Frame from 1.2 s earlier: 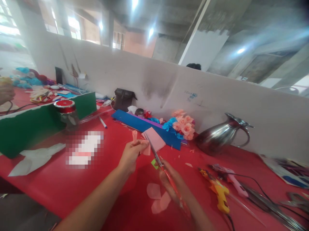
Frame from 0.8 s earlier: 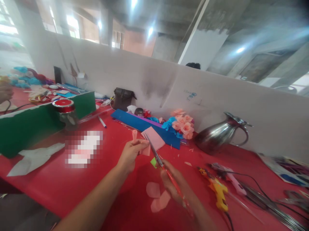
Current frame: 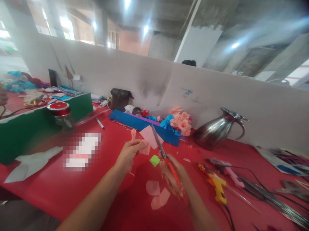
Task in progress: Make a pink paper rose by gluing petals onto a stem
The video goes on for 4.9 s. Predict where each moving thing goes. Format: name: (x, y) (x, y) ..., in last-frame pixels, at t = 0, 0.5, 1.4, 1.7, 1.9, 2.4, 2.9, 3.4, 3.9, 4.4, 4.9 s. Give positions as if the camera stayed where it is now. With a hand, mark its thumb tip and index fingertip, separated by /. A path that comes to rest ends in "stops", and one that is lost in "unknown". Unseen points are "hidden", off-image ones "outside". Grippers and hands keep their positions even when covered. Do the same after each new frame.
scissors with yellow and red handles: (166, 159) (173, 159) (172, 161) (170, 159) (165, 162) (160, 163) (159, 164) (160, 164) (160, 163) (163, 162) (173, 159)
pink paper rosebud on a stem: (134, 135) (143, 144) (141, 144) (134, 139) (127, 136) (126, 135) (125, 135) (125, 136) (125, 136) (125, 135) (135, 137)
pink paper petal: (144, 148) (155, 157) (157, 156) (148, 146) (143, 141) (142, 141) (142, 140) (142, 141) (142, 140) (142, 142) (147, 148)
left hand: (148, 143)/(147, 144) (157, 152)/(154, 156) (159, 156)/(156, 154) (149, 144)/(145, 148) (143, 139)/(139, 143) (143, 139)/(136, 146) (143, 138)/(137, 145) (143, 138)/(137, 145) (142, 138)/(137, 144) (143, 139)/(136, 145) (150, 145)/(148, 147)
right hand: (159, 162)/(159, 158) (164, 158)/(163, 156) (163, 159)/(163, 152) (164, 160)/(163, 153) (163, 166)/(158, 159) (158, 168)/(153, 161) (157, 164)/(153, 161) (157, 164)/(154, 163) (156, 166)/(156, 166) (158, 162)/(157, 162) (168, 163)/(168, 153)

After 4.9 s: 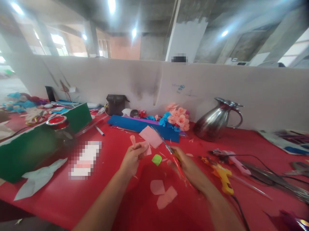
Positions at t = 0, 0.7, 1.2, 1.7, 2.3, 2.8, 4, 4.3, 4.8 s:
scissors with yellow and red handles: (173, 156) (162, 157) (173, 154) (178, 151) (190, 166) stops
pink paper rosebud on a stem: (133, 140) (130, 142) (132, 142) (131, 146) (141, 147) (143, 152) (149, 156) stops
pink paper petal: (146, 148) (146, 152) (147, 150) (146, 151) (164, 154) (160, 156) (161, 160) stops
left hand: (148, 146)/(147, 148) (149, 149)/(148, 149) (149, 147)/(146, 148) (148, 156)/(146, 152) (158, 152)/(159, 153) (159, 161)/(158, 160) (159, 167)/(163, 163) (160, 166)/(161, 161) (159, 167)/(160, 162)
right hand: (168, 160)/(168, 151) (162, 169)/(161, 154) (170, 156)/(171, 153) (178, 160)/(177, 157) (167, 160)/(169, 161) (163, 164)/(161, 162) (165, 167)/(160, 167) stops

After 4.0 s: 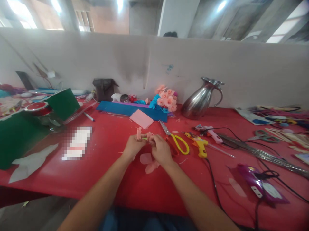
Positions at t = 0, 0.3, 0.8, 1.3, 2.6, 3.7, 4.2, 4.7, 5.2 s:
pink paper rosebud on a stem: (139, 133) (139, 133) (139, 133) (139, 133) (137, 131) (132, 129) (134, 129) (138, 130) (139, 132)
pink paper petal piece: hidden hidden hidden hidden (145, 136) (148, 142) stops
left hand: (148, 142)/(151, 138) (148, 141)/(149, 137) (148, 141)/(149, 138) (148, 142)/(148, 136) (143, 138)/(143, 137) (145, 137)/(144, 135) (147, 138)/(146, 137) (147, 139)/(148, 137) (149, 138)/(151, 139)
right hand: (153, 142)/(149, 143) (152, 140)/(149, 142) (153, 142)/(149, 143) (151, 141)/(149, 143) (159, 134)/(156, 133) (151, 138)/(151, 138) (152, 138)/(152, 139) (152, 138)/(151, 139) (152, 141)/(149, 140)

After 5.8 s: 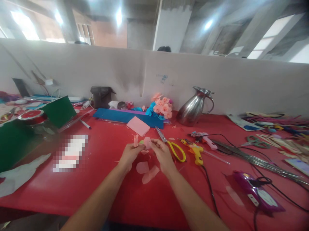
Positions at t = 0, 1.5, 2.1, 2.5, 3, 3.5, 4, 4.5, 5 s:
pink paper petal: (147, 142) (147, 144) (146, 146) (146, 148) (147, 144) (148, 144) (147, 144) (147, 144) (157, 138)
left hand: (147, 145)/(147, 149) (146, 144)/(147, 149) (145, 146)/(146, 149) (147, 150)/(149, 148) (147, 146)/(147, 146) (143, 147)/(145, 150) (144, 146)/(144, 152) (146, 147)/(146, 151) (139, 145)/(137, 143)
right hand: (150, 142)/(149, 142) (149, 144)/(149, 144) (147, 148)/(145, 147) (148, 150)/(146, 150) (149, 145)/(148, 147) (147, 148)/(147, 149) (147, 148)/(147, 150) (147, 147)/(148, 148) (161, 140)/(162, 142)

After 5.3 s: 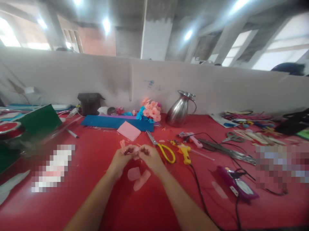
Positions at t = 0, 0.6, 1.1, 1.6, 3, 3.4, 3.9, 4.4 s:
scissors with yellow and red handles: (162, 149) (156, 147) (131, 126) stops
yellow hot glue gun: (184, 150) (184, 150) (184, 150) (184, 150) (186, 146) (176, 156) (166, 163) (165, 162)
pink paper rosebud on a stem: (123, 146) (115, 144) (117, 144) (121, 144) (135, 142) (142, 147) stops
pink paper petal: (135, 151) (125, 147) (126, 145) (131, 147) (147, 155) (147, 160) stops
left hand: (138, 152)/(138, 148) (128, 144)/(128, 146) (128, 144)/(129, 144) (134, 150)/(134, 147) (146, 153)/(145, 155) (145, 159)/(144, 160) stops
right hand: (139, 153)/(138, 153) (161, 158)/(159, 153) (139, 133)/(135, 130) (130, 149)/(130, 147) (178, 154)/(179, 149) (175, 161)/(174, 164) (166, 170)/(162, 165) (164, 169)/(162, 164)

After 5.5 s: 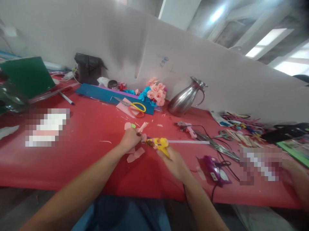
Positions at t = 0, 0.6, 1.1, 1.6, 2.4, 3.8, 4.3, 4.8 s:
yellow hot glue gun: (161, 144) (173, 133) (178, 134) stops
pink paper rosebud on a stem: (143, 127) (139, 123) (141, 123) (143, 116) (148, 124) stops
pink paper petal: (143, 137) (145, 134) (152, 125) (155, 123) (152, 124) stops
left hand: (141, 138)/(140, 138) (142, 133)/(140, 134) (148, 130)/(142, 126) (145, 123)/(145, 127) (148, 129)/(145, 135) unknown
right hand: (159, 150)/(156, 146) (170, 131)/(173, 130) (154, 122)/(151, 124) (160, 120)/(155, 122) (156, 121)/(151, 127) (148, 127)/(146, 124) (146, 127)/(145, 123) (145, 128)/(146, 126)

